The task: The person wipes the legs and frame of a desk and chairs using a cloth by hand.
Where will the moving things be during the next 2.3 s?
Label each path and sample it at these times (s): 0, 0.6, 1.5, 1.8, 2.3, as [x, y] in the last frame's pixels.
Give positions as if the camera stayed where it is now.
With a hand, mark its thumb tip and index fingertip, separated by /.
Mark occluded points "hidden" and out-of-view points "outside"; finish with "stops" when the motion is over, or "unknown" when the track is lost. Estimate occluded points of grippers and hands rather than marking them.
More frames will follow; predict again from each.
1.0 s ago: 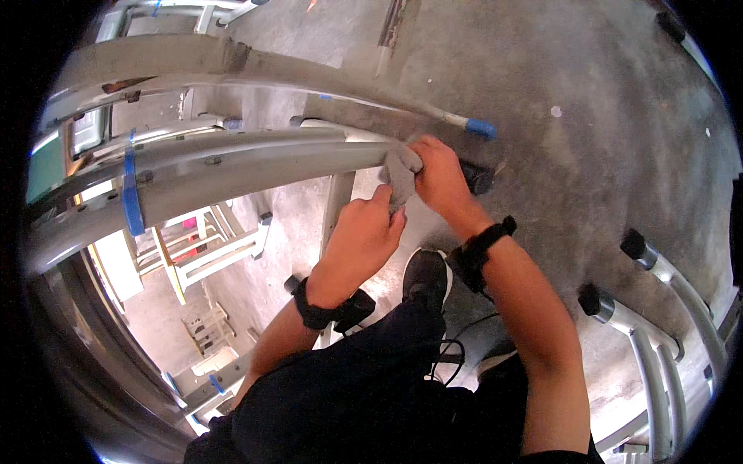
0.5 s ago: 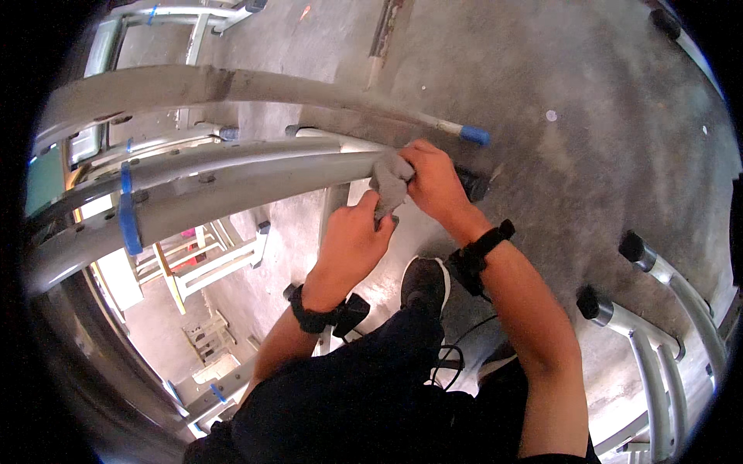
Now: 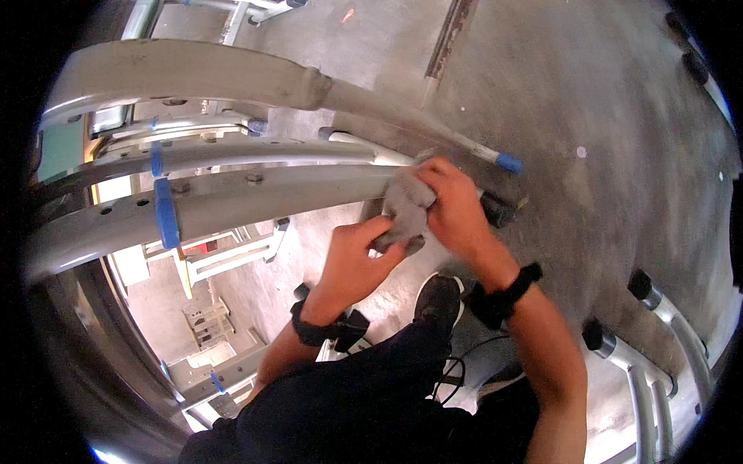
grey cleaning cloth: [406, 209] [379, 211] [351, 249] [327, 256] [303, 235]
left hand: [396, 243]/[388, 228] [343, 227]/[337, 205] [327, 251]/[326, 240] [316, 286]/[320, 227] [291, 230]/[304, 215]
right hand: [415, 199]/[405, 172] [420, 211]/[401, 174] [389, 296]/[374, 250] [353, 287]/[335, 254] [340, 274]/[324, 242]

